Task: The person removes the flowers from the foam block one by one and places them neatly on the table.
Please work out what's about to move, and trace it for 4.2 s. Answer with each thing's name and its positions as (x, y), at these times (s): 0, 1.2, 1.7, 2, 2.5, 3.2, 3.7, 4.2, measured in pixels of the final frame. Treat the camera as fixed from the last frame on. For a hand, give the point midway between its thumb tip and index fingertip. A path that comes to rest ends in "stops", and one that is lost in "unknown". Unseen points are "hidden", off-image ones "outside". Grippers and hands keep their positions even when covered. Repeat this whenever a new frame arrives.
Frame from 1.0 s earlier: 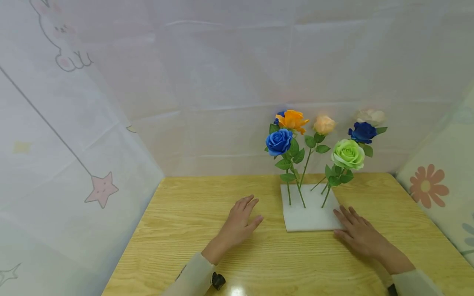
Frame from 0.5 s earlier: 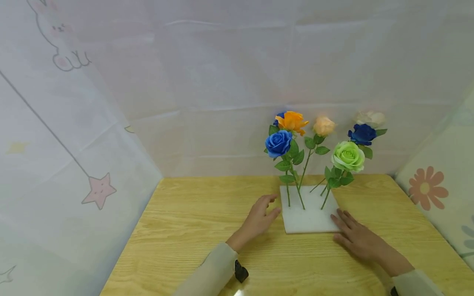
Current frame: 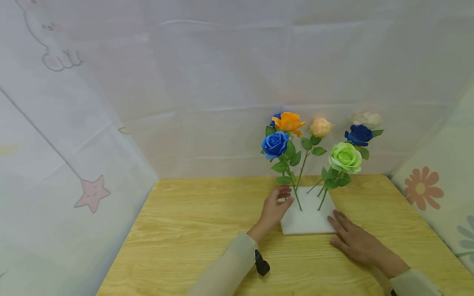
blue rose with many leaves: (281, 165) (292, 166) (289, 160) (278, 158) (260, 169) (253, 182) (253, 189) (257, 196)
left hand: (285, 192) (295, 192) (292, 186) (279, 186) (260, 195) (252, 205) (252, 210) (254, 213)

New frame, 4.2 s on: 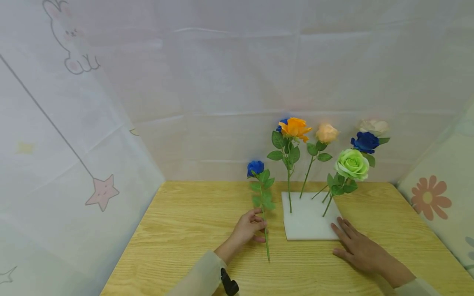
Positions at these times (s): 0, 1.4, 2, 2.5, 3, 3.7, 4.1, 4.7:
blue rose with many leaves: (262, 199) (267, 210) stops
left hand: (259, 217) (263, 225) (270, 219) (285, 213) (299, 208) (310, 203) (315, 201) (322, 202)

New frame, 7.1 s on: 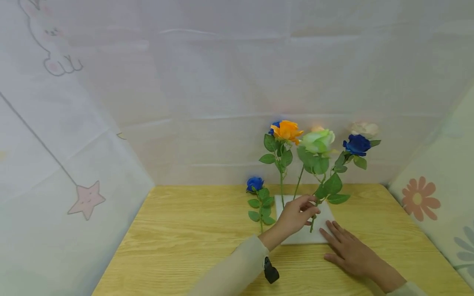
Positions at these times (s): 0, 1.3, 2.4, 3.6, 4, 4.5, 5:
light green rose: (321, 175) (245, 182) (234, 203) (239, 211) (240, 213) (240, 213) (244, 214)
left hand: (313, 205) (243, 209) (231, 223) (236, 227) stops

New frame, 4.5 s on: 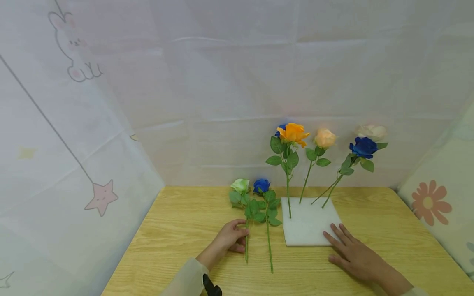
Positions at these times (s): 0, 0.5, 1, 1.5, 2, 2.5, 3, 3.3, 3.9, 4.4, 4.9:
light green rose: (247, 213) (250, 213) (246, 203) stops
left hand: (242, 226) (244, 228) (249, 224) (257, 214) (266, 205) (274, 200) (279, 199) (283, 199) (286, 198) (287, 196) (285, 192)

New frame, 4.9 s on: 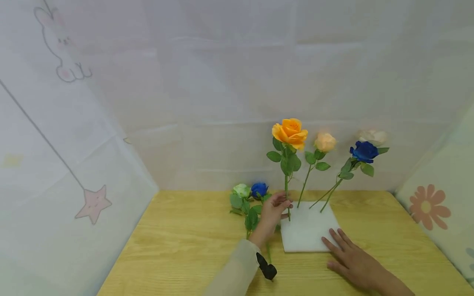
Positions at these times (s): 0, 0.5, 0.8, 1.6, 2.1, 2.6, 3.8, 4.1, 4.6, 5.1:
orange rose: (287, 163) (284, 158) (271, 161) (252, 169) (233, 178) (222, 188) (215, 211) (215, 216) (215, 220) (219, 224)
left hand: (284, 197) (279, 197) (269, 198) (247, 208) (229, 216) (220, 225) (211, 240) (210, 241) (210, 243) (214, 243)

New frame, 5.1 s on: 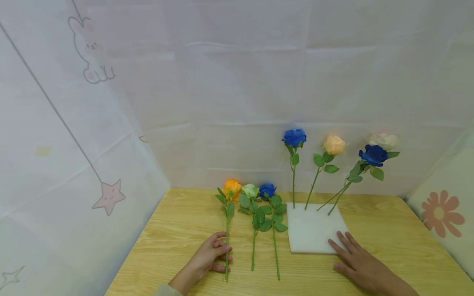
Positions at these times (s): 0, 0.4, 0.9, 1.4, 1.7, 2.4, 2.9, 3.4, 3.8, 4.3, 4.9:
left hand: (222, 240) (225, 241) (226, 244) (225, 243) (225, 238) (247, 222) (261, 206) (274, 196) (278, 191) (287, 189) (291, 193)

